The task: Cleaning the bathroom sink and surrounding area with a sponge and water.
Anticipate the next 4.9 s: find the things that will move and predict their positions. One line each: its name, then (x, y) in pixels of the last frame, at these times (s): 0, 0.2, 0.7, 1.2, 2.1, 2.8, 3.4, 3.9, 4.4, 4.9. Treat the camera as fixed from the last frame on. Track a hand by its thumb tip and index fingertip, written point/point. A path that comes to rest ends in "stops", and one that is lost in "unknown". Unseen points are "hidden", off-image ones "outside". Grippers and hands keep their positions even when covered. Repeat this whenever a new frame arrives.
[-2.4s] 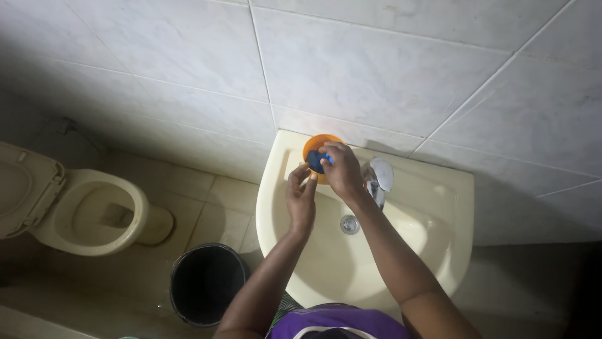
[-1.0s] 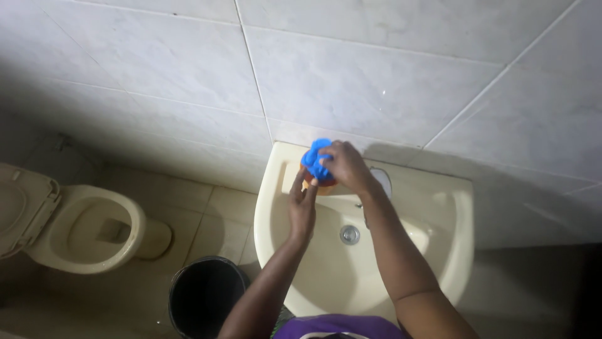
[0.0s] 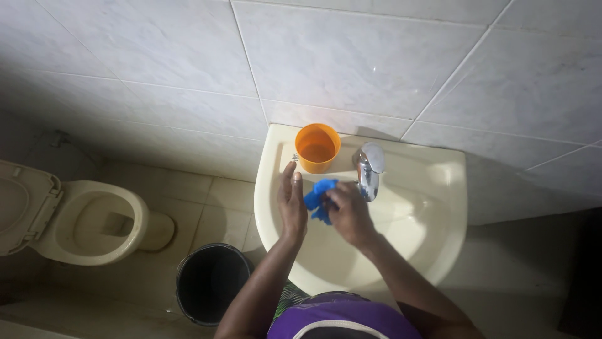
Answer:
blue cleaning cloth: (322, 200) (327, 203) (334, 206) (358, 215) (337, 213) (347, 210) (330, 205) (331, 228) (336, 211) (351, 187)
left hand: (297, 176)/(293, 162) (303, 179)/(298, 166) (309, 178)/(304, 166) (309, 176)/(303, 167) (297, 184)/(293, 174) (305, 185)/(302, 175) (313, 184)/(310, 176) (325, 185)/(320, 176) (321, 184)/(330, 181) (338, 184)/(340, 172)
right hand: (328, 204)/(324, 199) (324, 211)/(319, 204) (315, 225)/(309, 209) (339, 228)/(336, 214) (319, 233)/(317, 215) (335, 232)/(335, 202) (331, 209)/(335, 199) (326, 232)/(316, 220) (332, 218)/(339, 213) (350, 188)/(358, 179)

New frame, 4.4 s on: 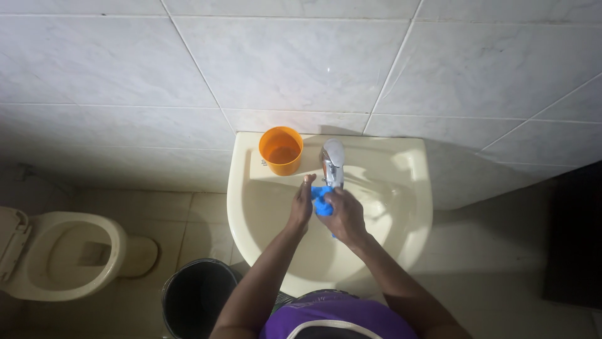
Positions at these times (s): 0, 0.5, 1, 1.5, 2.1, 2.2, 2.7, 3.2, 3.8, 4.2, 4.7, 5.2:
blue cleaning cloth: (324, 202) (335, 178) (336, 184) (337, 178) (339, 181) (339, 182) (355, 197) (337, 239) (339, 184) (340, 181) (338, 189) (347, 192)
left hand: (306, 178)/(314, 176) (322, 176)/(323, 166) (327, 178)/(324, 165) (329, 179)/(325, 165) (338, 181)/(320, 166) (337, 183)/(320, 166) (355, 212)/(337, 178) (355, 212)/(346, 176) (349, 214)/(339, 175) (344, 208)/(313, 164) (334, 198)/(330, 170) (341, 181)/(333, 166)
right hand: (320, 209)/(327, 203) (334, 179)/(340, 169) (325, 194)/(326, 186) (328, 189)/(336, 175) (330, 190)/(338, 180) (334, 187)/(342, 178) (345, 197)/(350, 185) (336, 236)/(332, 222) (341, 186)/(351, 166) (343, 184)/(347, 169) (340, 200)/(339, 181) (355, 182)/(344, 178)

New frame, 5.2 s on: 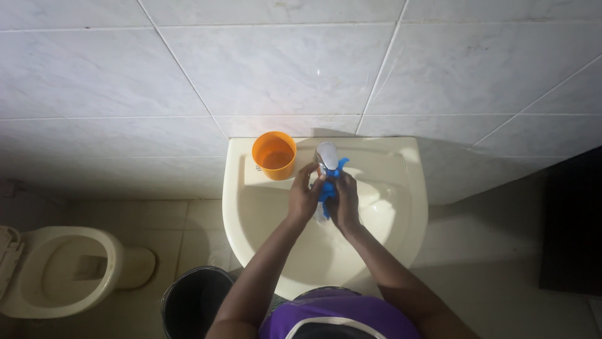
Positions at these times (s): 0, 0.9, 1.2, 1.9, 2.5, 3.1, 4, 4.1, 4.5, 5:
blue cleaning cloth: (330, 186) (330, 179) (329, 181) (327, 179) (350, 180) (321, 157) (309, 157) (316, 154) (317, 160) (323, 161)
left hand: (323, 177)/(315, 164) (313, 178)/(316, 161) (327, 181)/(316, 167) (322, 182)/(307, 165) (337, 196)/(316, 170) (324, 185)/(306, 164) (308, 178)/(295, 167) (309, 178)/(296, 166) (305, 177)/(299, 165) (301, 178)/(294, 167)
right hand: (337, 176)/(326, 174) (320, 190)/(324, 175) (328, 173)/(332, 163) (328, 182)/(331, 177) (345, 176)/(349, 166) (315, 156)/(316, 146) (308, 165)/(311, 152) (310, 155)/(312, 138) (304, 173)/(309, 160) (318, 161)/(330, 149)

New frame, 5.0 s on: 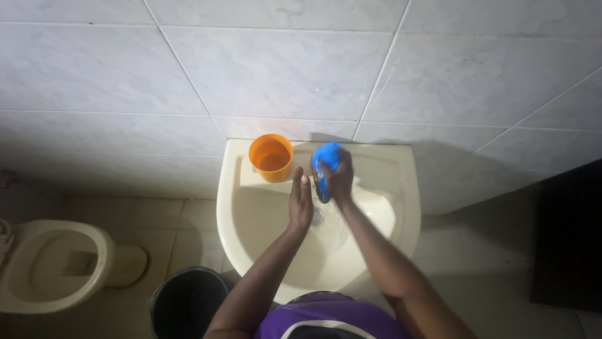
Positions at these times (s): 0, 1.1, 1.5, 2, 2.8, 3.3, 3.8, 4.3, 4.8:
blue cleaning cloth: (327, 162) (326, 215) (320, 209) (324, 214) (319, 160) (322, 162) (325, 164) (330, 171) (341, 176)
left hand: (304, 178)/(298, 168) (304, 174)/(301, 165) (302, 172)/(298, 164) (300, 173)/(298, 166) (310, 179)/(308, 168) (307, 177)/(309, 165) (311, 176)/(312, 164) (308, 174)/(310, 167) (317, 176)/(317, 170)
right hand: (322, 162)/(334, 151) (307, 218)/(319, 192) (298, 234)/(302, 208) (328, 222)/(322, 203) (316, 164)/(321, 150) (315, 173)/(318, 160) (316, 169)/(323, 158) (339, 171)/(335, 161) (344, 182)/(340, 165)

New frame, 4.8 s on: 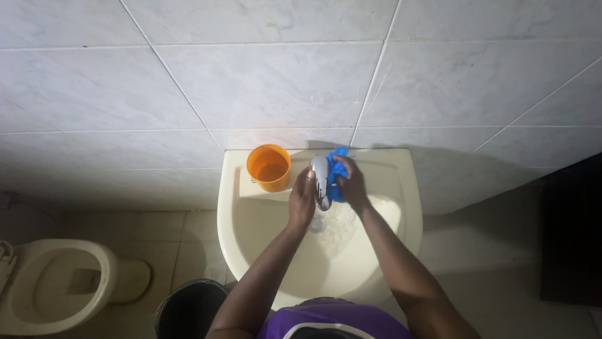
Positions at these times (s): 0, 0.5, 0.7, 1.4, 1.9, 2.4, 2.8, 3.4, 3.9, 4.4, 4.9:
blue cleaning cloth: (337, 173) (328, 191) (328, 187) (329, 199) (334, 198) (323, 192) (325, 181) (325, 179) (325, 182) (323, 180) (326, 201)
left hand: (311, 174)/(312, 168) (308, 175)/(312, 169) (305, 176)/(311, 169) (306, 176)/(309, 169) (297, 168)/(304, 164) (291, 159)/(302, 153) (285, 165)/(294, 158) stops
right hand: (340, 179)/(335, 162) (326, 190)/(330, 172) (326, 183)/(335, 169) (331, 197)/(335, 173) (335, 198)/(341, 172) (333, 176)/(322, 173) (338, 171)/(328, 163) (335, 166)/(326, 159) (340, 166)/(328, 161) (338, 168)/(329, 160) (335, 188)/(331, 175)

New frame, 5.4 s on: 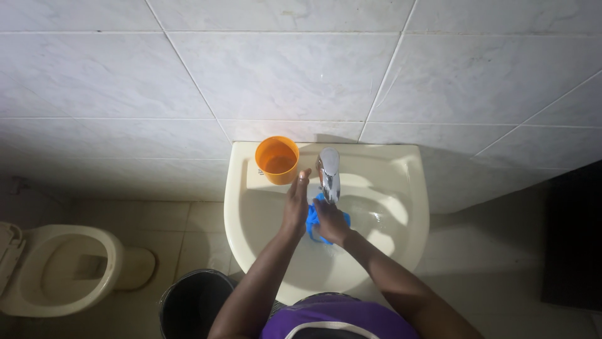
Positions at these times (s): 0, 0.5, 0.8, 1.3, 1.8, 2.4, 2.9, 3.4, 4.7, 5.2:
blue cleaning cloth: (323, 221) (319, 220) (324, 234) (331, 193) (333, 195) (334, 189) (338, 180) (336, 191) (338, 188) (351, 176)
left hand: (301, 175)/(307, 171) (303, 178)/(307, 175) (304, 184)/(309, 181) (310, 182)/(327, 178) (318, 180)/(320, 170) (315, 181)/(319, 175) (316, 183)/(320, 177) (325, 183)/(320, 179) (346, 201)/(324, 177) (340, 211)/(327, 183)
right hand: (314, 222)/(310, 202) (308, 248)/(299, 230) (325, 238)/(320, 223) (326, 204)/(329, 191) (326, 191)/(333, 178) (328, 192)/(327, 187) (321, 192)/(321, 190) (332, 182)/(336, 174) (338, 185)/(336, 165) (342, 183)/(343, 173)

